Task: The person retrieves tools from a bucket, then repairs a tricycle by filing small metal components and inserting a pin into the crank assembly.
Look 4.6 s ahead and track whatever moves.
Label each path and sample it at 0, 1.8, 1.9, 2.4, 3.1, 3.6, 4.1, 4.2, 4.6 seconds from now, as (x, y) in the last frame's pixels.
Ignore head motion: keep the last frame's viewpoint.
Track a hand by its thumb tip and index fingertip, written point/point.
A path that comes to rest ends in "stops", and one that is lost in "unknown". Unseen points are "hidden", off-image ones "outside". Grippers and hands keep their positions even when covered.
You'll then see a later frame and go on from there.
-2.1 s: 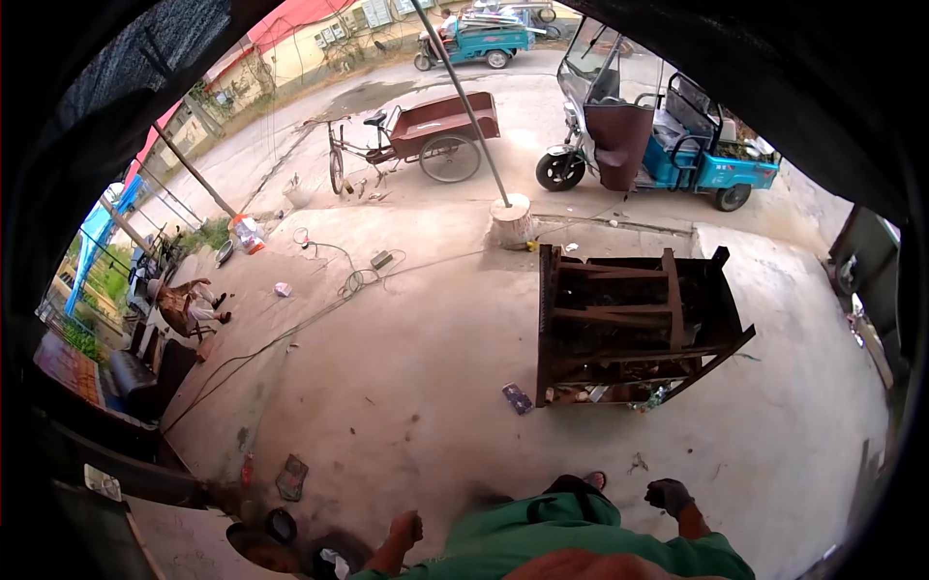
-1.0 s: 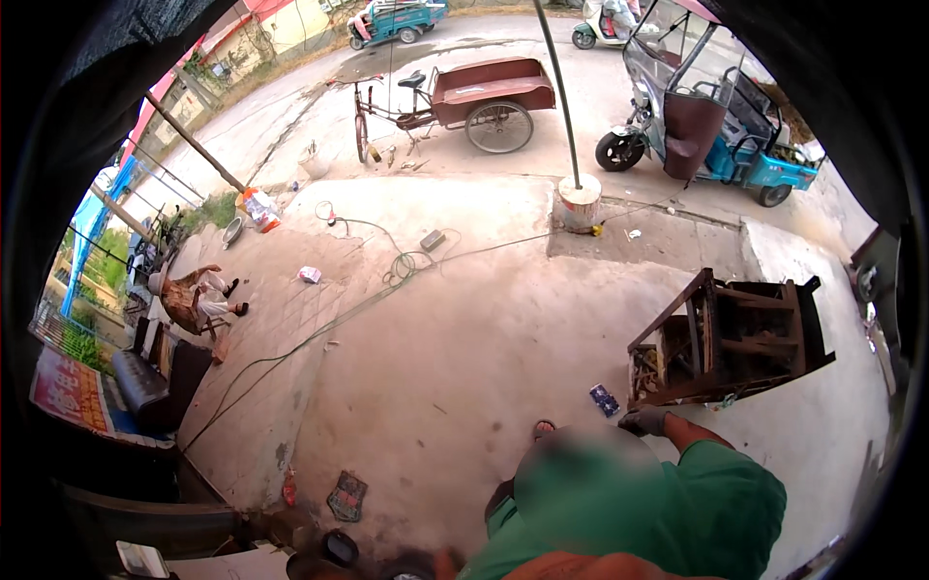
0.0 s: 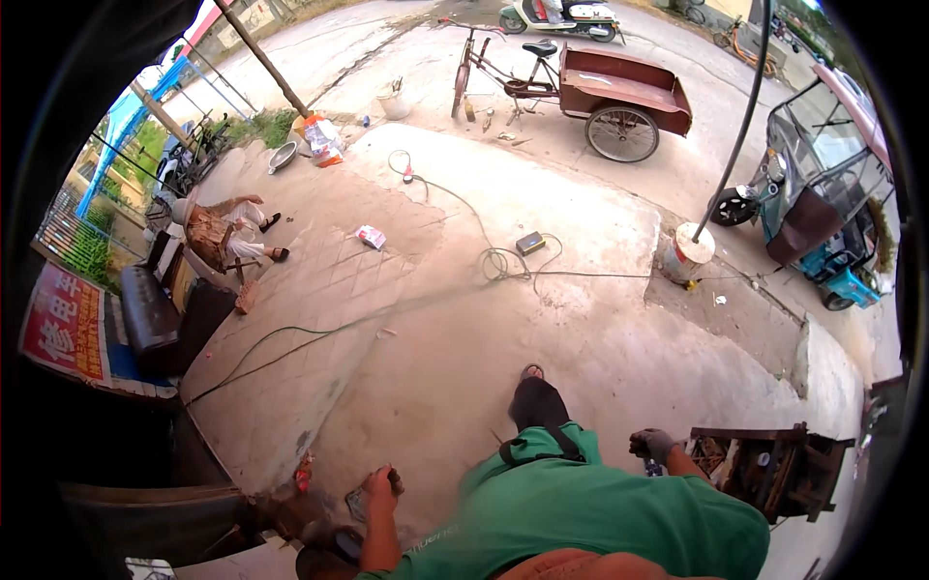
left hand: (388, 466)/(391, 470) (343, 283)/(344, 286) (339, 256)/(340, 260) (335, 196)/(333, 197) (342, 152)/(342, 153) (357, 123)/(359, 123) (367, 132)/(369, 132) (366, 127)/(368, 127) (361, 108)/(363, 108)
right hand: (636, 434)/(632, 438) (471, 181)/(474, 187) (458, 146)/(461, 152) (459, 138)/(459, 142) (452, 112)/(452, 115) (455, 78)/(457, 82) (412, 64)/(411, 68) (409, 62)/(408, 65) (427, 53)/(425, 55)

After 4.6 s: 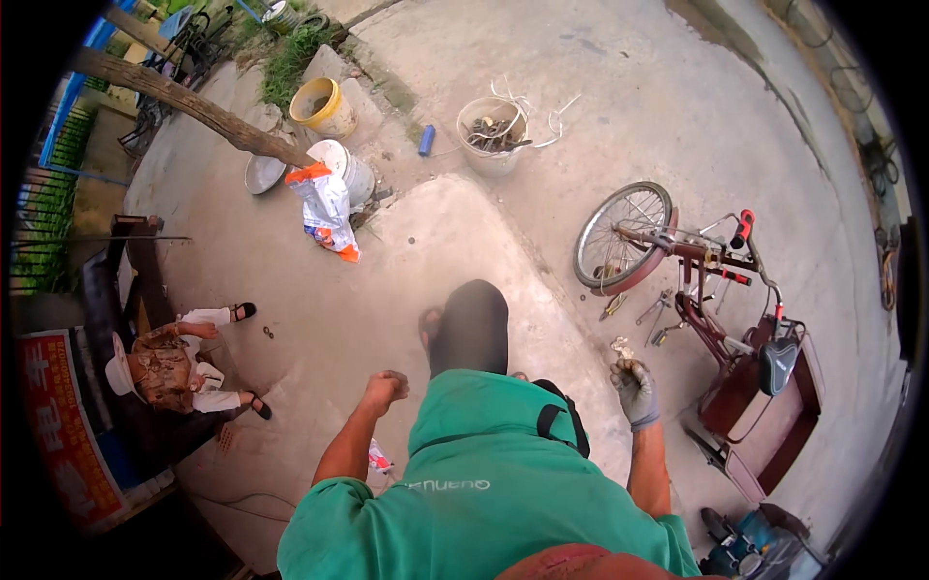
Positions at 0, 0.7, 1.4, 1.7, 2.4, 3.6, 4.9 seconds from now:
green-handled screwdriver: hidden hidden hidden hidden (510, 94) hidden (504, 131)
left hand: (399, 383)/(405, 377) (382, 202)/(390, 201) (522, 116)/(526, 118) (573, 85)/(567, 84) (503, 107)/(507, 111) (518, 138)/(514, 144) (505, 129)/(501, 134)
right hand: (635, 365)/(628, 362) (547, 172)/(541, 176) (574, 108)/(566, 108) (571, 87)/(561, 84) (544, 94)/(541, 99) (559, 115)/(559, 121) (566, 101)/(573, 111)

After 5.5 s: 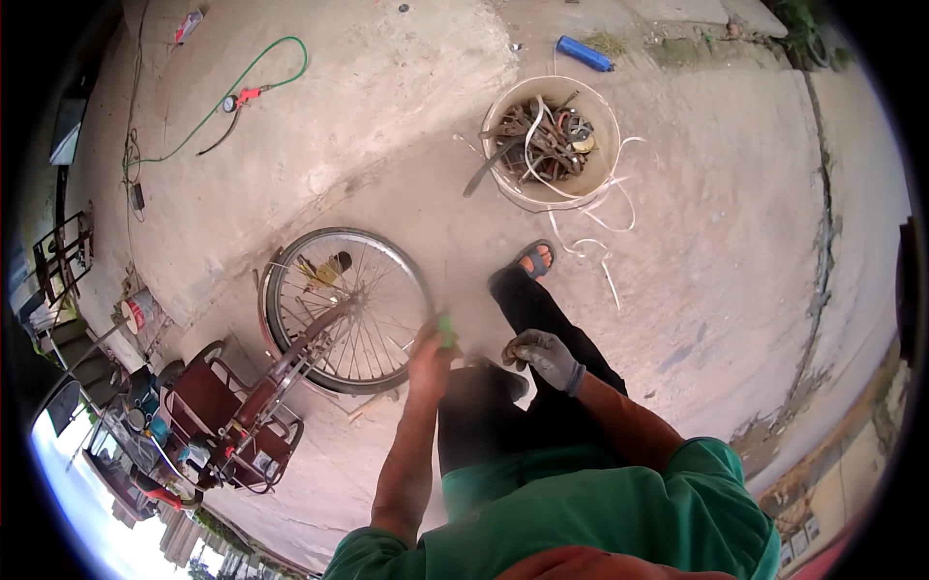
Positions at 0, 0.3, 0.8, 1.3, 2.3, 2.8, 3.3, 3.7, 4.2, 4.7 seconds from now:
green-handled screwdriver: (446, 328) (443, 388) (401, 460) (407, 444) (338, 429) (332, 372) (321, 398) stops
small metal bolt: hidden hidden hidden hidden hidden hidden (331, 387) (319, 393) (313, 397) (311, 401)
left hand: (446, 340)/(444, 321) (434, 403)/(439, 388) (401, 473)/(400, 460) (403, 457)/(404, 444) (340, 440)/(342, 432) (335, 377)/(333, 371) (319, 400)/(317, 395) (318, 399)/(316, 395) (313, 401)/(311, 400) (311, 404)/(308, 402)
right hand: (517, 351)/(510, 352) (489, 383)/(486, 385) (458, 448)/(458, 448) (444, 441)/(447, 442) (348, 446)/(350, 448) (334, 373)/(338, 374) (328, 384)/(332, 388) (319, 388)/(322, 393) (312, 394)/(315, 396) (310, 400)/(314, 399)

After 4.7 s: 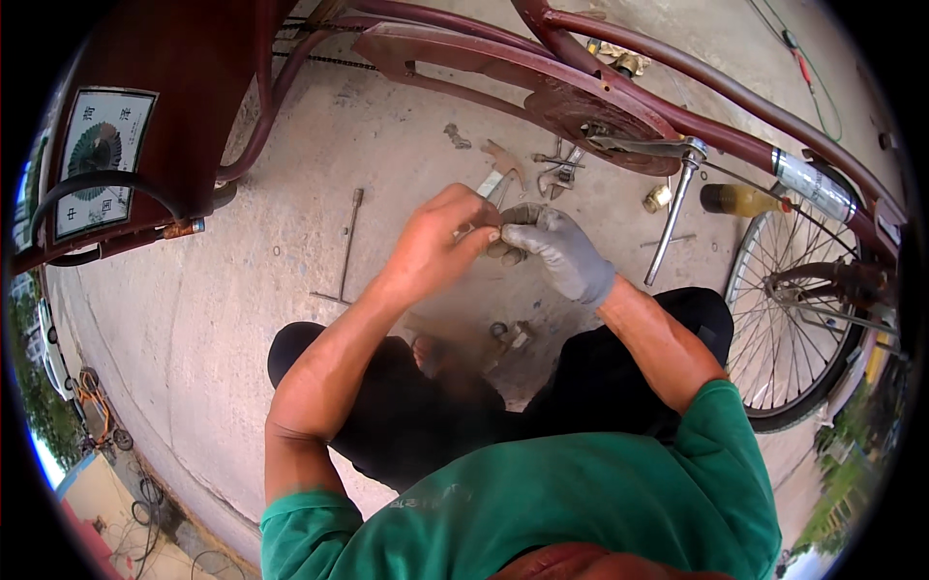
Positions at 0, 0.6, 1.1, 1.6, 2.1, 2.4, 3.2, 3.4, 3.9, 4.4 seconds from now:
small metal bolt: (501, 229) (498, 230) (495, 230) (486, 203) hidden hidden hidden hidden hidden hidden
left hand: (491, 233)/(491, 221) (481, 240)/(482, 229) (486, 228)/(483, 229) (480, 211)/(479, 202) (490, 243)/(493, 232) (494, 275)/(498, 265) (491, 252)/(487, 253) (484, 243)/(481, 243) (477, 231)/(476, 226) (489, 234)/(492, 226)
right hand: (507, 227)/(492, 230) (503, 238)/(490, 243) (500, 232)/(498, 226) (531, 196)/(494, 204) (513, 239)/(494, 244) (511, 269)/(491, 276) (510, 262)/(503, 256) (506, 259)/(503, 252) (507, 244)/(503, 235) (507, 227)/(489, 231)

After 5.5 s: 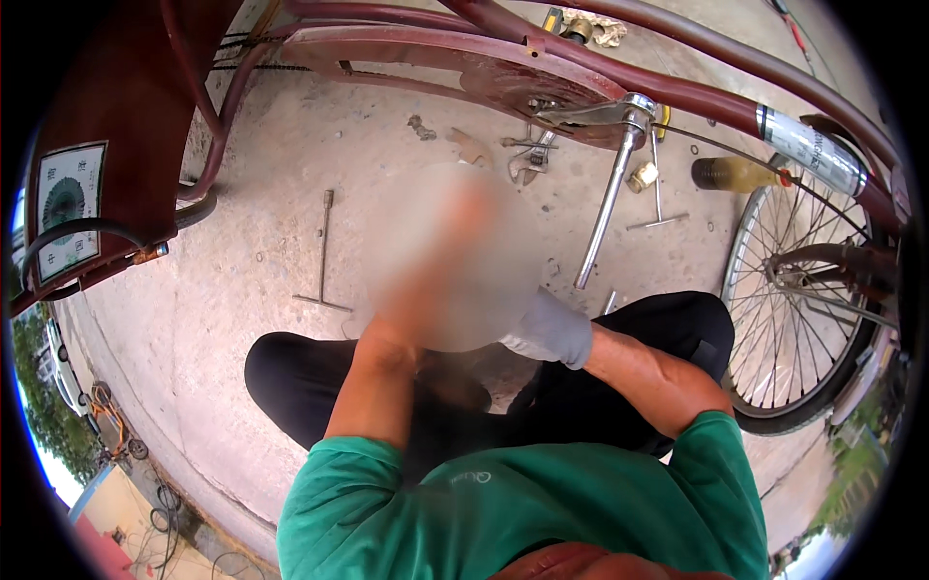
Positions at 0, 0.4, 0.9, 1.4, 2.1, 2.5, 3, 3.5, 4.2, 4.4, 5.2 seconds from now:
small metal bolt: hidden hidden (428, 200) (460, 215) (460, 230) (463, 238) (462, 236) (461, 227) (460, 218) stops
left hand: (492, 192)/(486, 185) (489, 186)/(481, 182) (424, 209)/(416, 197) (447, 229)/(445, 211) (441, 240)/(438, 225) (450, 254)/(444, 233) (447, 253)/(449, 236) (441, 242)/(448, 225) (442, 231)/(442, 212) (444, 234)/(446, 217) (444, 233)/(451, 216)
right hand: (463, 320)/(451, 322) (469, 312)/(459, 313) (478, 212)/(461, 200) (482, 208)/(461, 199) (468, 224)/(453, 223) (469, 237)/(450, 230) (470, 240)/(461, 242) (472, 231)/(463, 227) (474, 224)/(469, 218) stops

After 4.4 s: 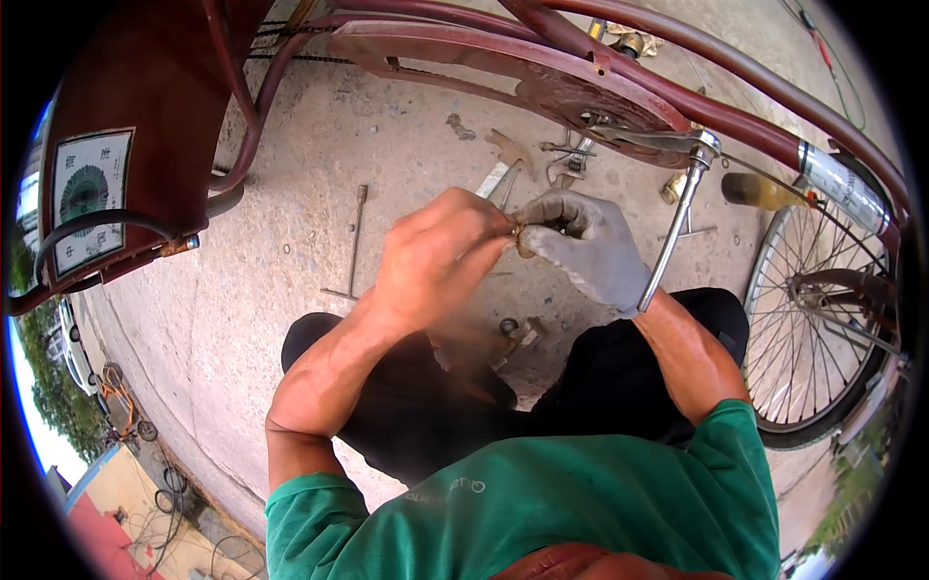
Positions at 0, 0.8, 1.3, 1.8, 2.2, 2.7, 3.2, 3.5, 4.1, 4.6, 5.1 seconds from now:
small metal bolt: (517, 229) (515, 228) (515, 232) (512, 233) (509, 222) (513, 217) (512, 219) (502, 214) (588, 72) hidden hidden
left hand: (499, 243)/(503, 227) (498, 241)/(507, 226) (497, 243)/(500, 230) (500, 244)/(502, 231) (496, 227)/(490, 241) (498, 222)/(502, 226) (498, 228)/(498, 229) (494, 214)/(499, 218) (566, 78)/(572, 61) (578, 71)/(575, 56) (567, 70)/(565, 48)
right hand: (526, 236)/(519, 229) (527, 231)/(517, 232) (527, 235)/(519, 230) (523, 237)/(516, 228) (522, 233)/(524, 213) (526, 232)/(522, 207) (522, 232)/(522, 206) (537, 223)/(536, 200) (519, 215)/(512, 199) (522, 219)/(513, 199) (520, 218)/(507, 205)

